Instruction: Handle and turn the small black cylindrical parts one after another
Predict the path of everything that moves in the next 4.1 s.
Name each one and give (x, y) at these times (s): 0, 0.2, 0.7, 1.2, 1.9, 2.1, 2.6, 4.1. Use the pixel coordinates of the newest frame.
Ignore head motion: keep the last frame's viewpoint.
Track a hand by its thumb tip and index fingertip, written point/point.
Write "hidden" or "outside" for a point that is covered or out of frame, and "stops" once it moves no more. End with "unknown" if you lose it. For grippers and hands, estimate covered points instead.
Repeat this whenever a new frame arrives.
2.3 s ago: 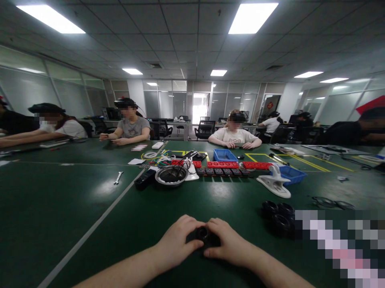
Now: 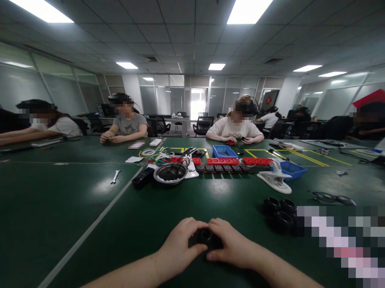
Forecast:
left hand: (203, 248)/(209, 230) (205, 250)/(210, 232) (202, 249)/(209, 232) (203, 248)/(205, 232) (203, 252)/(203, 236) (202, 257)/(209, 240) (204, 258)/(206, 242) (202, 252)/(209, 235)
right hand: (208, 263)/(203, 237) (209, 260)/(209, 243) (210, 259)/(205, 238) (202, 257)/(206, 238) (199, 265)/(205, 239) (210, 265)/(205, 244) (207, 265)/(207, 243) (208, 262)/(211, 245)

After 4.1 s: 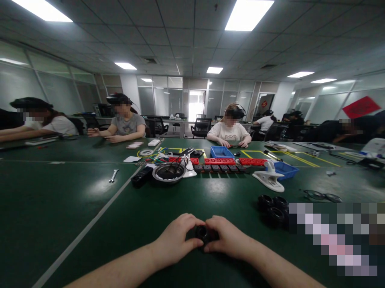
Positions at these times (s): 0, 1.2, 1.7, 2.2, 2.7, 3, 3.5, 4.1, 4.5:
black ring-shaped cap: (202, 233) (203, 231) (202, 231) (203, 233) (203, 231) (204, 233) (204, 232) (203, 232) (208, 225)
left hand: (200, 244)/(207, 228) (200, 242)/(208, 226) (203, 243)/(202, 228) (203, 246)/(207, 228) (201, 240)/(208, 224) (203, 244)/(205, 230) (201, 243)/(208, 228) (204, 249)/(204, 225) (203, 249)/(200, 237)
right hand: (206, 255)/(208, 239) (207, 252)/(203, 235) (198, 253)/(206, 235) (205, 254)/(207, 237) (203, 252)/(202, 233) (201, 255)/(208, 238) (207, 251)/(206, 239) (203, 255)/(200, 225) (202, 232)/(202, 221)

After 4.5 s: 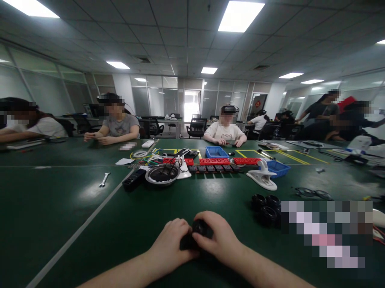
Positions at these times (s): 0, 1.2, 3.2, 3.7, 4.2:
black ring-shaped cap: (202, 228) (205, 224) hidden (321, 237) (294, 234)
small black cylindrical base: (189, 242) (196, 257) (286, 245) (286, 245) hidden
left hand: (197, 253)/(193, 240) (200, 281)/(192, 257) (190, 238)/(189, 216) stops
right hand: (195, 235)/(195, 224) (204, 274)/(207, 237) (222, 267)/(212, 244) (319, 232)/(329, 227) (291, 238)/(289, 228)

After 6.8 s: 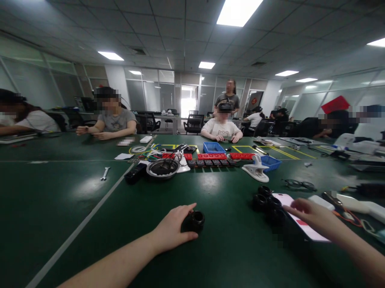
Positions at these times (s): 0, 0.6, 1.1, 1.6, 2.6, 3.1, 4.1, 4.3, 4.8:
left hand: (196, 236)/(196, 204) (197, 236)/(198, 217) (198, 243)/(199, 216) (198, 242)/(199, 217) (198, 234)/(192, 199) (192, 216)/(192, 196) (199, 232)/(202, 208) (195, 235)/(202, 213) (197, 233)/(192, 214)
right hand: (282, 205)/(287, 210) (273, 223)/(277, 227) unknown

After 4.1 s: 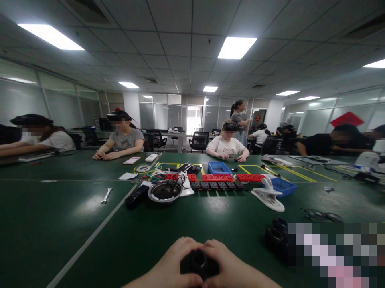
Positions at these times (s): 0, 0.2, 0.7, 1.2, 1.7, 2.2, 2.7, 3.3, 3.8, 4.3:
black cylindrical part with cap: (199, 262) (198, 266) (197, 263) (197, 270) (199, 264) (198, 267) stops
left hand: (202, 284)/(206, 248) outside/(206, 256) (200, 284)/(195, 255) outside/(203, 261) (200, 285)/(198, 257) outside/(199, 260) outside/(202, 260) (198, 287)/(198, 262) outside/(197, 267) outside/(201, 264)
right hand: outside/(196, 260) (207, 287)/(201, 269) outside/(204, 266) outside/(198, 277) outside/(198, 261) outside/(203, 270) outside/(198, 273) outside/(195, 264) outside/(204, 274) outside/(202, 278)

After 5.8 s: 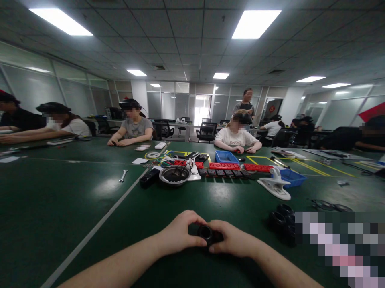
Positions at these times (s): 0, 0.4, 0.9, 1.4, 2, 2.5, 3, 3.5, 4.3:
black cylindrical part with cap: (205, 234) (207, 237) (209, 244) (206, 239) (208, 240) (208, 239) (206, 236) (207, 236) (207, 233)
left hand: (206, 246)/(207, 226) (208, 252)/(206, 232) (207, 261)/(212, 239) (207, 253)/(204, 233) (207, 253)/(208, 234) (206, 250)/(212, 231) (205, 249)/(203, 231) (205, 248)/(208, 228) (205, 245)/(208, 226)
right hand: (212, 255)/(203, 237) (205, 260)/(209, 239) (216, 270)/(209, 250) (200, 262)/(207, 236) (210, 261)/(211, 242) (214, 263)/(206, 241) (201, 257)/(209, 239) (210, 255)/(210, 241) (210, 251)/(210, 237)

